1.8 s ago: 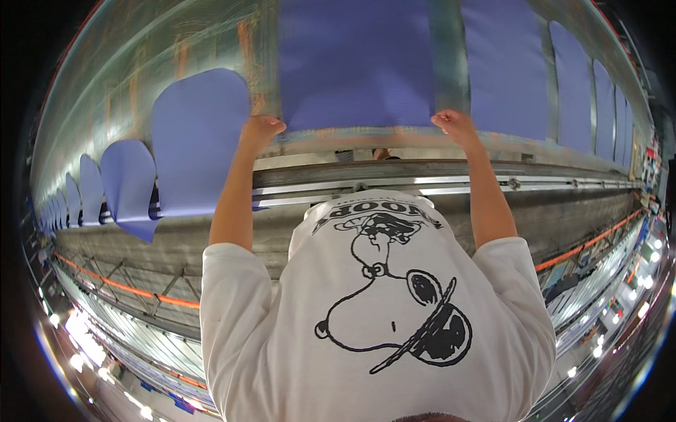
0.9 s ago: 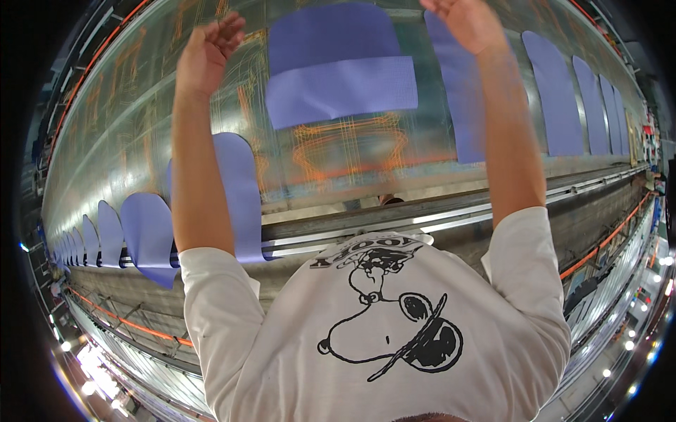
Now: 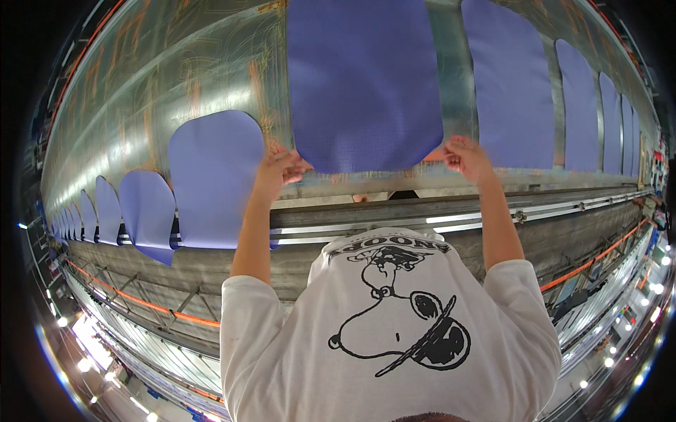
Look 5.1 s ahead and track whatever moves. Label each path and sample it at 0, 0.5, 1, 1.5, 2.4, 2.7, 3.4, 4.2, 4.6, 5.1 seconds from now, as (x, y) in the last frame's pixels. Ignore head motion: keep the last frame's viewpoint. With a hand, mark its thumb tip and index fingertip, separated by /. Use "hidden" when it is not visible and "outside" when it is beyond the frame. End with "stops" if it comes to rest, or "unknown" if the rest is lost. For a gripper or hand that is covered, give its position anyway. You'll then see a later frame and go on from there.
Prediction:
purple rounded fabric sheet: (364, 79) (363, 79) (361, 28) outside (361, 65) (366, 75) (364, 85) (363, 87) (364, 92) (358, 87)
left hand: (289, 145)/(292, 153) (295, 152)/(296, 163) (272, 45)/(281, 48) outside (300, 136)/(295, 138) (300, 151)/(295, 151) (300, 163)/(293, 161) (301, 164)/(293, 161) (298, 166)/(290, 166) (296, 165)/(288, 165)
right hand: (453, 133)/(447, 144) (446, 143)/(443, 159) (477, 68)/(472, 70) (556, 3)/(547, 1) (441, 124)/(443, 126) (440, 139)/(446, 143) (438, 149)/(447, 153) (437, 151)/(445, 155) (437, 155)/(441, 155) (435, 155)/(438, 154)

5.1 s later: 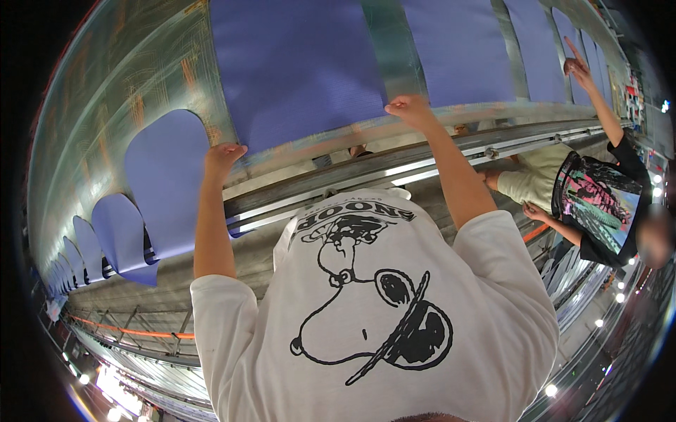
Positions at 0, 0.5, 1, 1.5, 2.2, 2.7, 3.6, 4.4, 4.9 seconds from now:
purple rounded fabric sheet: (296, 61) (297, 62) (295, 42) (295, 41) (288, 35) (288, 35) (288, 35) (305, 41) (292, 30)
left hand: (244, 148)/(238, 151) (245, 148)/(238, 151) (250, 147)/(243, 150) (249, 148)/(240, 150) (320, 148)/(318, 124) (286, 130)/(278, 107) (258, 131)/(242, 125) (259, 138)/(254, 143) (269, 110)/(271, 120)
right hand: (383, 108)/(388, 107) (385, 107)/(391, 106) (386, 110)/(393, 109) (386, 108)/(392, 106) (327, 147)/(322, 127) (314, 117)/(316, 96) (390, 91)/(392, 82) (393, 101)/(392, 100) (375, 100)/(376, 108)

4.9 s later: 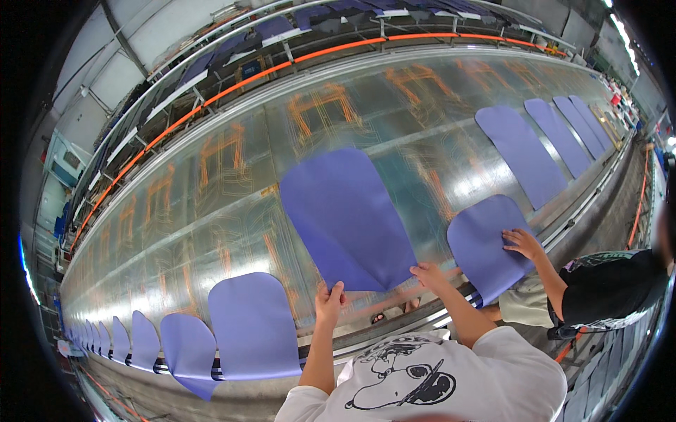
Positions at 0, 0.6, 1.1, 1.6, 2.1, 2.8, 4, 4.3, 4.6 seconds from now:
purple rounded fabric sheet: (344, 219) (339, 262) (340, 276) (328, 303) (298, 282) (352, 221) (334, 249) stops
left hand: (336, 283)/(338, 290) (368, 327)/(353, 312) (331, 323)/(326, 317) (353, 330)/(358, 331) (297, 294)/(297, 283) (332, 289)/(340, 288) (362, 311)/(348, 312) (329, 315)/(330, 324) (326, 320)/(320, 323)
right hand: (413, 267)/(415, 273) (336, 345)/(340, 358) (343, 323)/(347, 346) (424, 249)/(406, 268) (412, 204)/(408, 202) (352, 292)/(350, 296) (528, 266)/(520, 269) (468, 296)/(460, 303) (397, 320)/(398, 329)

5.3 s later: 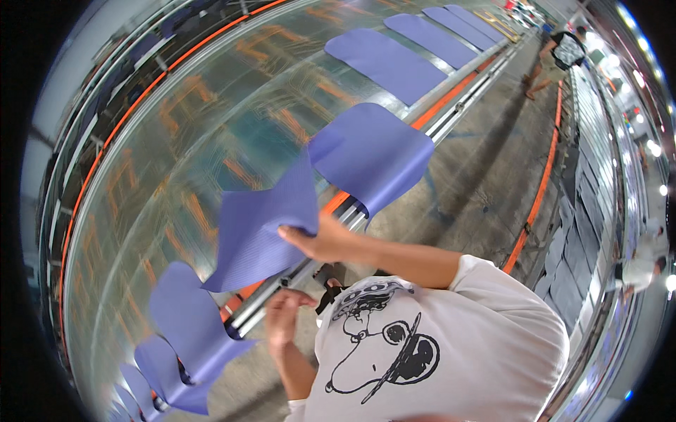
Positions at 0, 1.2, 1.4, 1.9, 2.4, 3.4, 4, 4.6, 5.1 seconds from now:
purple rounded fabric sheet: (264, 227) (446, 209) (367, 246) (287, 280) (262, 254) stops
left hand: (286, 298)/(296, 292) (322, 167)/(322, 148) (279, 261)/(277, 247) (235, 311)/(245, 314) (221, 271)/(224, 277) (229, 282)/(235, 288) (229, 283)/(234, 291) stops
right hand: (283, 234)/(281, 226) (567, 158)/(536, 107) (475, 194)/(444, 175) (339, 229)/(339, 230) (294, 201)/(305, 204) (307, 200)/(311, 202) (305, 205)/(309, 206) stops

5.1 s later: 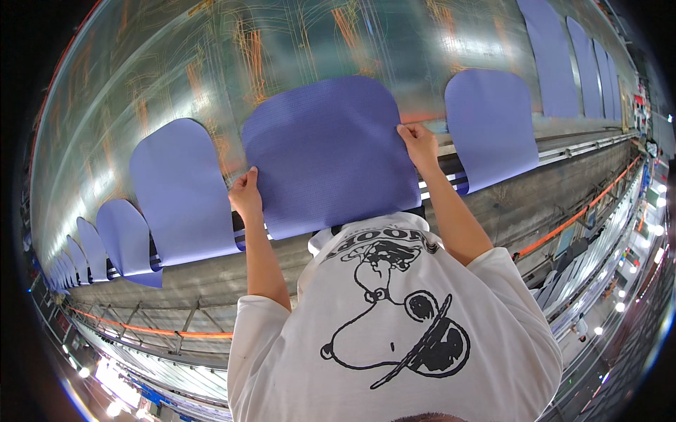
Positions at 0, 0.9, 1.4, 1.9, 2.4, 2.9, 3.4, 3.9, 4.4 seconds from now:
purple rounded fabric sheet: (330, 158) (328, 158) (327, 156) (327, 156) (329, 155) (328, 153) (326, 142) (329, 134) (335, 128)
left hand: (253, 168)/(253, 176) (255, 166)/(254, 173) (321, 164)/(316, 147) (316, 132)/(290, 107) (320, 177)/(307, 135) (320, 188)/(310, 184) (301, 190)/(297, 191) (332, 176)/(329, 171) (439, 134)/(431, 142)
right hand: (400, 127)/(404, 131) (401, 124)/(406, 129) (354, 156)/(352, 138) (343, 124)/(350, 94) (365, 168)/(357, 127) (352, 193)/(357, 176) (371, 186)/(379, 169) (466, 145)/(467, 138) (531, 127)/(531, 128)

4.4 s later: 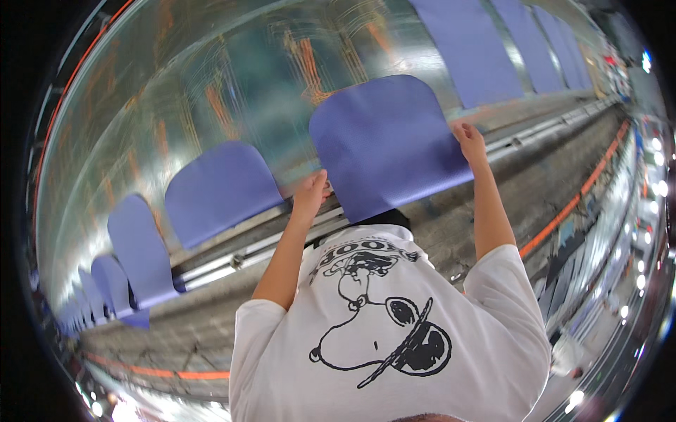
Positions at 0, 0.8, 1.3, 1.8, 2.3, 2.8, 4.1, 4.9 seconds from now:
left hand: (323, 171)/(327, 179) (305, 170)/(305, 175) (309, 167)/(308, 173) (312, 164)/(309, 172) (314, 168)/(309, 176) (329, 163)/(326, 168) (300, 172)/(299, 182) (303, 169)/(300, 178)
right hand: (453, 126)/(458, 126) (441, 126)/(439, 127) (434, 122)/(433, 125) (440, 116)/(439, 119) (435, 120)/(435, 124) stops

